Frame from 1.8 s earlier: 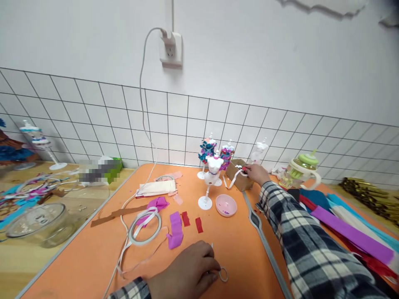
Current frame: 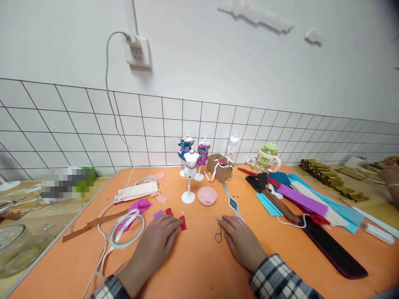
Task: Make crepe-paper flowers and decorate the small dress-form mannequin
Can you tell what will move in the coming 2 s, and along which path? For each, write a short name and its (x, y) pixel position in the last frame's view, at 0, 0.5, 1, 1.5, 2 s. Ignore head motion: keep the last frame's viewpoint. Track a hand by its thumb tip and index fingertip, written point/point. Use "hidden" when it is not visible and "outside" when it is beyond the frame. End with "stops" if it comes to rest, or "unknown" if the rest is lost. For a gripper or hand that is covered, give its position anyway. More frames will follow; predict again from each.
short purple crepe paper strip: (158, 214) (172, 220) (168, 212) (158, 214) (158, 214)
left hand: (175, 229)/(181, 225) (167, 232)/(171, 222) (148, 217)/(154, 206) (184, 251)/(193, 232) (185, 248)/(193, 227)
right hand: (228, 233)/(219, 225) (225, 235)/(221, 228) (227, 237)/(221, 230) (223, 246)/(217, 233) (247, 217)/(243, 210)

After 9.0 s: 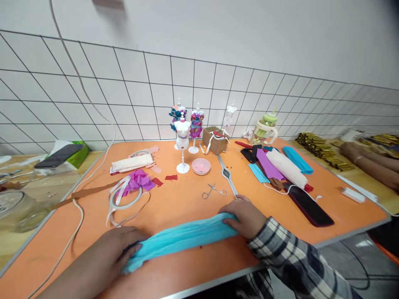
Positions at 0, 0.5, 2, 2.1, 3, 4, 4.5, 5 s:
small metal scissors: (213, 190) (213, 190) (213, 190) (213, 190) hidden hidden (220, 178) (224, 172)
long light blue crepe paper strip: (181, 238) (176, 232) (143, 242) (143, 240) (174, 206) (161, 203) (159, 200) (155, 207)
right hand: (224, 220)/(218, 211) (213, 246)/(208, 235) (211, 223)/(208, 221) (210, 220)/(208, 220) (199, 193)/(200, 191) unknown

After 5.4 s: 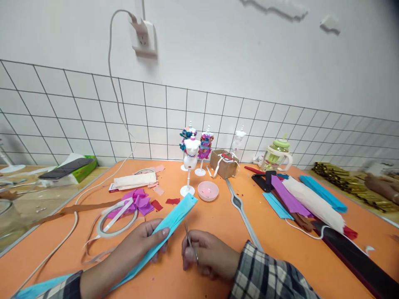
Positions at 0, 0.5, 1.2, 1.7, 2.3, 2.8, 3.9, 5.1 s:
small metal scissors: (190, 244) (189, 273) (186, 273) (186, 267) (184, 276) (185, 269) (184, 275) (183, 277)
long light blue crepe paper strip: (153, 241) (159, 252) (159, 258) (157, 254) (154, 271) (154, 270) (153, 277) (149, 287)
left hand: (173, 231)/(167, 242) (179, 247)/(171, 260) (179, 258)/(172, 269) (177, 247)/(167, 266) (176, 259)/(169, 277) (176, 249)/(169, 272) (177, 256)/(177, 279) (176, 261)/(177, 287)
right hand: (178, 258)/(181, 257) outside/(184, 289) outside/(181, 295) (175, 296)/(178, 290) outside outside/(176, 291) outside outside

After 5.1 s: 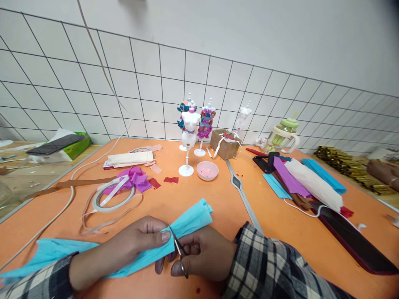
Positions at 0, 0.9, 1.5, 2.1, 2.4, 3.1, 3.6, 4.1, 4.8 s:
small metal scissors: (179, 249) (181, 254) (179, 253) (180, 255) (193, 256) (196, 223) (197, 227) stops
long light blue crepe paper strip: (145, 257) (132, 267) (130, 269) (128, 273) (129, 271) (88, 256) (88, 258) (174, 225) (303, 164)
small light blue crepe paper piece: hidden (172, 221) (172, 223) (172, 224) (161, 221) (161, 221) (161, 221) (161, 221) (167, 243)
left hand: (173, 235)/(174, 257) (172, 244)/(172, 270) (173, 246)/(160, 277) (173, 254)/(159, 285) (174, 246)/(162, 272) (168, 255)/(182, 237) (167, 258)/(182, 225) (168, 234)/(169, 232) (153, 234)/(182, 226)
right hand: (165, 280)/(161, 271) (169, 291)/(175, 279) (172, 293)/(178, 279) (175, 288)/(177, 282) (187, 278)/(179, 256) (198, 229)/(195, 218) (182, 250)/(185, 245) (197, 226)/(186, 212) (325, 181)/(321, 176)

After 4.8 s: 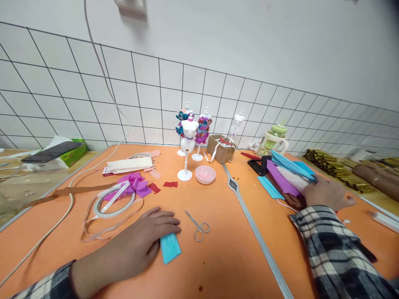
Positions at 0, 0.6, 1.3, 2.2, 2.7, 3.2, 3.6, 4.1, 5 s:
long light blue crepe paper strip: (293, 166) (303, 178) stops
small light blue crepe paper piece: (170, 246) (177, 210) (177, 219) (174, 215) (171, 218) (172, 209) (173, 206) (176, 206) (176, 223)
left hand: (156, 238)/(183, 229) (177, 213)/(175, 207) (176, 221)/(180, 217) (176, 213)/(176, 212) (173, 215)/(172, 209) (169, 205)/(172, 198) (174, 209)/(172, 204) (174, 210)/(172, 204) (161, 196)/(162, 193)
right hand: (313, 182)/(309, 177) (194, 207)/(197, 199) (184, 218)/(182, 218) (188, 218)/(182, 226) (189, 218)/(182, 221) (195, 210)/(190, 213) (198, 206)/(197, 200) (192, 216)/(189, 209) (192, 228)/(184, 220)

